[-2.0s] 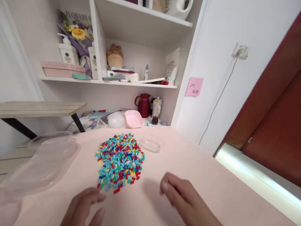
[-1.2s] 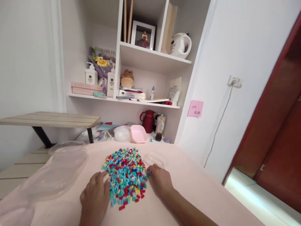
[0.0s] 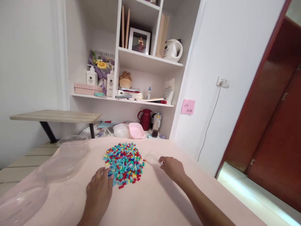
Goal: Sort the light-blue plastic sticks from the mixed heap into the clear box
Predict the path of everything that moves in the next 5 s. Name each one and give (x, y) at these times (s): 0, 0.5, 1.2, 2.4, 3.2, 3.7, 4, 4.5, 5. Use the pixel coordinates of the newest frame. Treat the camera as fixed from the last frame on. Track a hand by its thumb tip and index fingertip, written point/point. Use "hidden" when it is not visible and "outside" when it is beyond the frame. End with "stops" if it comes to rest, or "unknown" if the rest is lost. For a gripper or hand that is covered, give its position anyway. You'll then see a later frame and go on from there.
light-blue plastic stick: hidden hidden hidden hidden (135, 177) (160, 154) hidden hidden hidden
left hand: (109, 176)/(110, 171) (111, 177)/(112, 173) (109, 178)/(112, 171) (117, 187)/(131, 180) (118, 187)/(131, 179) (121, 185)/(129, 180) (121, 186)/(130, 181) (119, 187)/(128, 186) (119, 188)/(128, 187)
right hand: (164, 167)/(160, 164) (146, 169)/(141, 168) (146, 177)/(137, 177) (140, 177)/(136, 180) (138, 179)/(136, 178) (163, 155)/(161, 153) (155, 160)/(151, 159) (138, 180)/(130, 182) (142, 179)/(135, 178)

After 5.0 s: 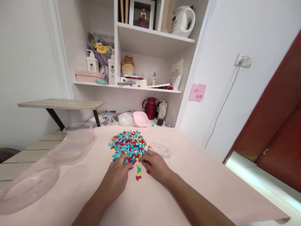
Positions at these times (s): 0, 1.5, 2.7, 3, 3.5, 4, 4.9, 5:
left hand: (124, 170)/(133, 170) (123, 166)/(131, 165) (117, 175)/(129, 167) (116, 178)/(132, 166) (120, 178)/(136, 171) stops
right hand: (147, 164)/(140, 163) (163, 143)/(159, 141) (143, 164)/(138, 167) (143, 165)/(138, 165) (143, 166)/(140, 168) (144, 168)/(141, 167) stops

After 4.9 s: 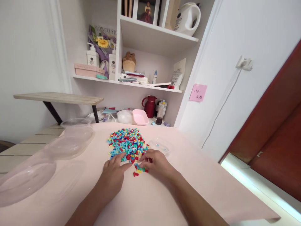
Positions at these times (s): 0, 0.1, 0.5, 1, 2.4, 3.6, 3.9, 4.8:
light-blue plastic stick: hidden hidden (140, 164) (166, 138) hidden hidden hidden hidden
left hand: (119, 173)/(132, 165) (118, 173)/(133, 165) (119, 172)/(132, 165) (117, 165)/(128, 159) (120, 169)/(129, 161) (119, 166)/(127, 158) (119, 166)/(126, 158) (110, 164)/(116, 161)
right hand: (141, 166)/(140, 163) (140, 167)/(140, 164) (141, 165)/(141, 165) (167, 138)/(166, 138) (140, 163)/(134, 165) (167, 138)/(166, 137) (169, 138)/(169, 133) (134, 165)/(127, 163)

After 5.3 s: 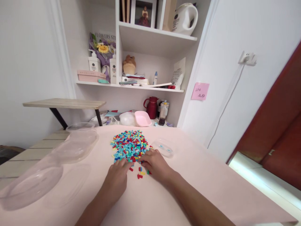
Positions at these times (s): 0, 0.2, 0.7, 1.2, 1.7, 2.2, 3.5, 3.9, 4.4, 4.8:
light-blue plastic stick: hidden hidden hidden (149, 150) (165, 140) hidden hidden hidden hidden hidden
left hand: (124, 173)/(134, 165) (125, 175)/(137, 163) (127, 170)/(136, 163) (127, 167)/(136, 158) (126, 167)/(135, 161) (126, 169)/(136, 164) (127, 170)/(136, 167) (127, 170)/(136, 168) (124, 169)/(133, 165) (114, 165)/(122, 158)
right hand: (143, 165)/(139, 164) (143, 168)/(142, 165) (144, 167)/(141, 167) (153, 150)/(151, 150) (166, 142)/(162, 139) (153, 158)/(145, 157) (144, 161)/(143, 162) (163, 142)/(161, 143) (155, 149)/(151, 148) (139, 165)/(133, 164)

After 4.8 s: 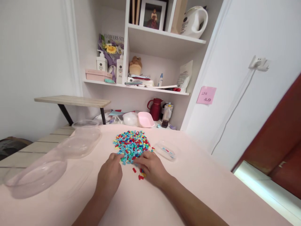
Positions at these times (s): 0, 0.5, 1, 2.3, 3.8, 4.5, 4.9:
left hand: (116, 163)/(124, 156) (120, 164)/(128, 159) (120, 163)/(127, 159) (121, 167)/(128, 164) (123, 171)/(134, 163) (123, 163)/(131, 159) (123, 166)/(133, 167)
right hand: (140, 165)/(134, 164) (142, 164)/(135, 165) (146, 158)/(141, 159) (144, 169)/(135, 165) (144, 167)/(142, 166) (175, 140)/(175, 136) (151, 155)/(146, 155)

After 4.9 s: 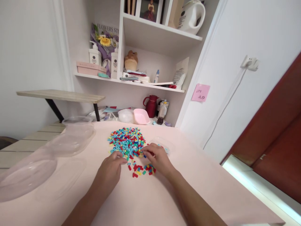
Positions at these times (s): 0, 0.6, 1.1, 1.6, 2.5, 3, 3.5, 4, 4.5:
light-blue plastic stick: hidden hidden (137, 161) (154, 142) hidden hidden hidden hidden hidden
left hand: (118, 163)/(128, 163) (119, 166)/(129, 168) (119, 167)/(130, 169) (118, 164)/(128, 166) (109, 161)/(116, 160) (117, 164)/(125, 164) (117, 164)/(126, 163) (116, 163)/(126, 163) (117, 163)/(125, 159)
right hand: (146, 152)/(141, 152) (143, 161)/(136, 162) (141, 163)/(136, 162) (156, 142)/(155, 142) (135, 165)/(126, 165) (139, 160)/(134, 161) (137, 162)/(134, 161) (166, 137)/(165, 135) (143, 155)/(134, 153)

